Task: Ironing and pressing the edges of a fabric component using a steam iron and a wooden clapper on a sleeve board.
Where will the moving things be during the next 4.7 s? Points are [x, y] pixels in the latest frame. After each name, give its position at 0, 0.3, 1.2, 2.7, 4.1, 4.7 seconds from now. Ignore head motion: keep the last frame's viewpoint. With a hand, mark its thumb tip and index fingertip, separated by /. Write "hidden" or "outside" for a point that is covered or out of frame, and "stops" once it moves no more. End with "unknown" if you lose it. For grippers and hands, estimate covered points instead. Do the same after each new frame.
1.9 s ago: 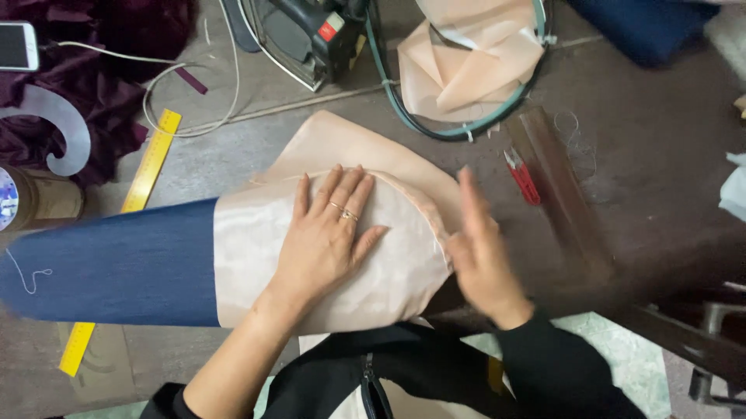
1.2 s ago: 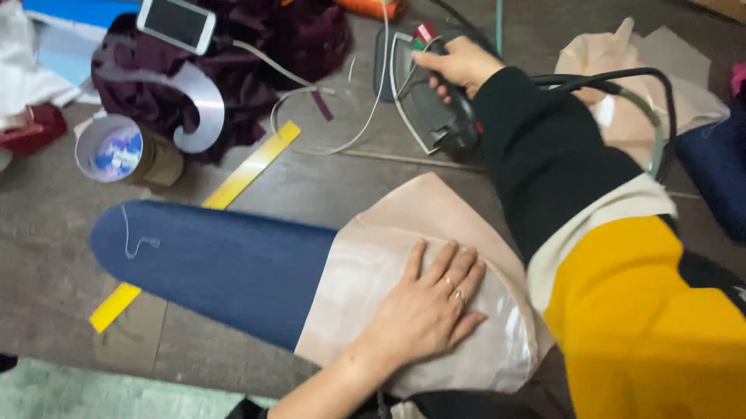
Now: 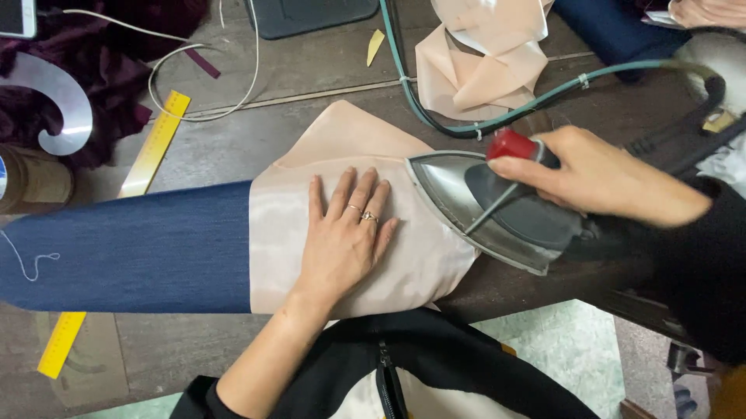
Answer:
steam iron with red button: [504, 207] [474, 187] [553, 321] outside [326, 29] [326, 29]
dark wooden clapper: [536, 126] [536, 126] [536, 126] hidden [504, 161] [470, 201]
peach satin piece with curved seam: [356, 215] [358, 217] [385, 227] [337, 200] [372, 226] [365, 224]
left hand: [395, 221]/[385, 184] [390, 218]/[381, 184] [386, 217]/[382, 185] [375, 219]/[368, 180] [382, 217]/[379, 182] [382, 216]/[378, 179]
right hand: [491, 167]/[552, 201] [460, 147]/[488, 145] [590, 316]/[596, 345] outside [510, 193]/[519, 140] [475, 228]/[479, 175]

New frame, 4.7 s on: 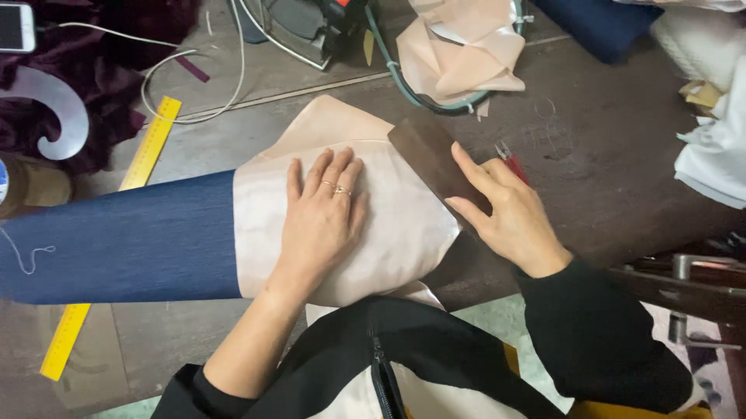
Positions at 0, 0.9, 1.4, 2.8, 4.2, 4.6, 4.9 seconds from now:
dark wooden clapper: [443, 172] [569, 152] [579, 169] stops
peach satin piece with curved seam: [347, 207] [360, 204] [358, 207] [366, 209] stops
thin pale basting thread: hidden hidden hidden [473, 227] [476, 236] [626, 220] [594, 220]
left hand: [364, 198]/[358, 162] [364, 196]/[360, 161] [436, 243]/[458, 220] [439, 236]/[463, 217] [407, 191]/[406, 146] [409, 189]/[405, 144] [357, 180]/[346, 133]
right hand: [454, 204]/[454, 151] [559, 160]/[584, 122] [504, 201]/[502, 207] [476, 229]/[473, 222] [485, 243]/[486, 242] [677, 226]/[682, 216] [659, 173]/[668, 192]

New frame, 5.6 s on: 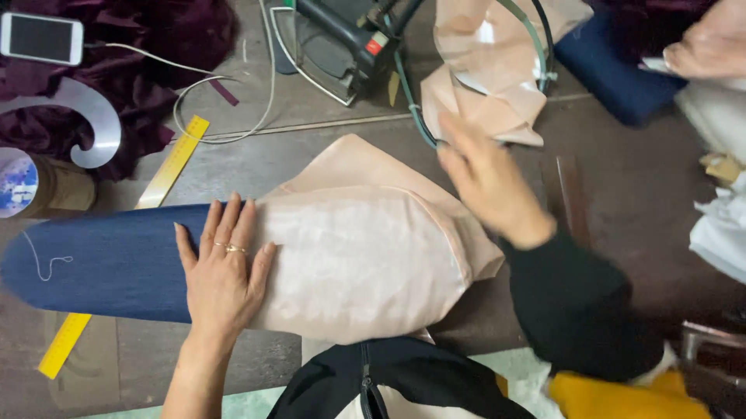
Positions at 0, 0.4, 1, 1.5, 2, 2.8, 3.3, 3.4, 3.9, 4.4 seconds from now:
steam iron with red button: [333, 47] [332, 47] [425, 123] [439, 226] [536, 226] [505, 282] [426, 177] [401, 133] [309, 48] [333, 62]
left hand: [272, 246]/[254, 202] [268, 242]/[252, 201] [284, 229]/[269, 191] [315, 241]/[296, 192] [309, 240]/[293, 192] [302, 243]/[284, 194] [300, 242]/[280, 195] [300, 244]/[281, 196] [292, 238]/[268, 191] [301, 238]/[281, 191]
right hand: [444, 154]/[438, 123] [303, 21]/[319, 11] [422, 82]/[476, 120] [420, 203]/[474, 213] [558, 182]/[589, 233] [524, 245]/[548, 292] [403, 108]/[448, 139] [367, 68]/[409, 93] [280, 15]/[319, 28] [589, 206]/[593, 199]

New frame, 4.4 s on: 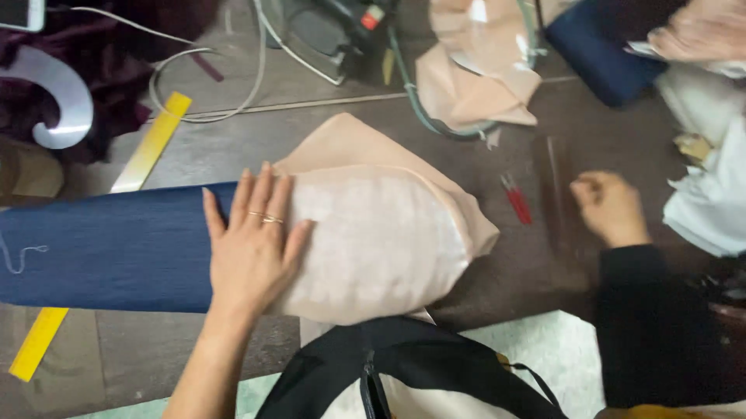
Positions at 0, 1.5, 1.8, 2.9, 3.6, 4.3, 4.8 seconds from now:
dark wooden clapper: [562, 198] [487, 221] [489, 235] [576, 178] [587, 219] stops
peach satin piece with curved seam: [373, 227] [373, 227] [373, 227] [373, 227] [365, 236] [378, 235] [373, 244]
left hand: [310, 223]/[286, 174] [347, 226]/[333, 179] [347, 227]/[333, 180] [283, 227]/[257, 187] [256, 267]/[233, 243] [300, 325]/[271, 297] [304, 255]/[294, 217]
right hand: [576, 187]/[579, 180] [481, 257]/[496, 204] [475, 268]/[500, 222] [564, 192]/[599, 160] [503, 247]/[483, 222] [510, 250]/[490, 233] [447, 224]/[438, 179]

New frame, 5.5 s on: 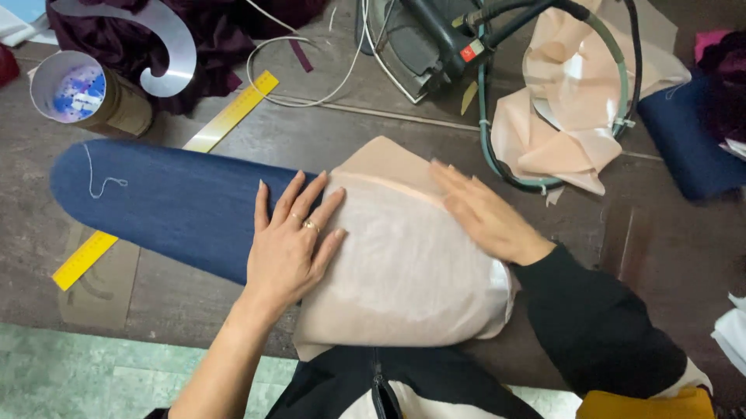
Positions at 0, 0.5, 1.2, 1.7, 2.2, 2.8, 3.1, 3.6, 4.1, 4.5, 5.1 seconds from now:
steam iron with red button: [422, 49] [416, 42] [522, 182] [480, 301] [602, 336] [466, 298] [452, 315] [589, 240] [409, 43] [417, 53] [417, 53]
dark wooden clapper: [625, 247] hidden hidden hidden hidden hidden hidden hidden hidden hidden [621, 264]
left hand: [344, 231]/[344, 192] [341, 229]/[338, 187] [334, 241]/[343, 201] [341, 254]/[343, 207] [338, 257]/[341, 209] [324, 241]/[335, 208] [325, 240]/[334, 207] [318, 236]/[328, 205] [310, 232]/[318, 197] [324, 235]/[334, 200] [324, 239]/[336, 206]
right hand: [450, 200]/[427, 175] [408, 13]/[416, 1] [531, 156]/[591, 224] [475, 309]/[509, 307] [617, 304]/[655, 363] [459, 315]/[475, 295] [439, 365]/[470, 332] [600, 212]/[640, 252] outside/[412, 15] [530, 53]/[522, 47] [595, 283]/[640, 282]

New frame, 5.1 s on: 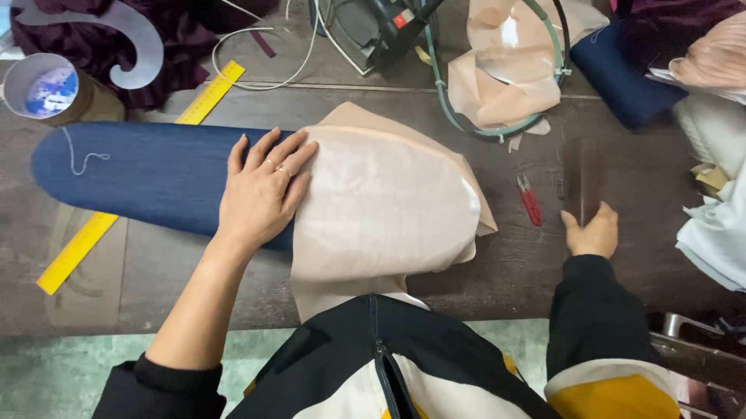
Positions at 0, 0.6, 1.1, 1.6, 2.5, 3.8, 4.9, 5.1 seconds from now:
dark wooden clapper: [583, 192] [431, 171] [501, 177] [586, 201] [580, 209] stops
peach satin piece with curved seam: [387, 204] [387, 204] [387, 204] [387, 204] [434, 225] [261, 201] [329, 183] [346, 193]
left hand: [306, 174]/[313, 144] [309, 176]/[317, 147] [307, 176]/[316, 146] [306, 174]/[315, 143] [427, 249]/[406, 205] [155, 207]/[191, 180] [157, 138]/[187, 111] [231, 154]/[237, 171]
right hand: [563, 212]/[602, 203] [454, 216]/[464, 169] [507, 217]/[529, 183] [573, 217]/[606, 211] [590, 219]/[560, 242] [366, 173]/[351, 193] [521, 105]/[504, 81] [486, 157]/[484, 162]

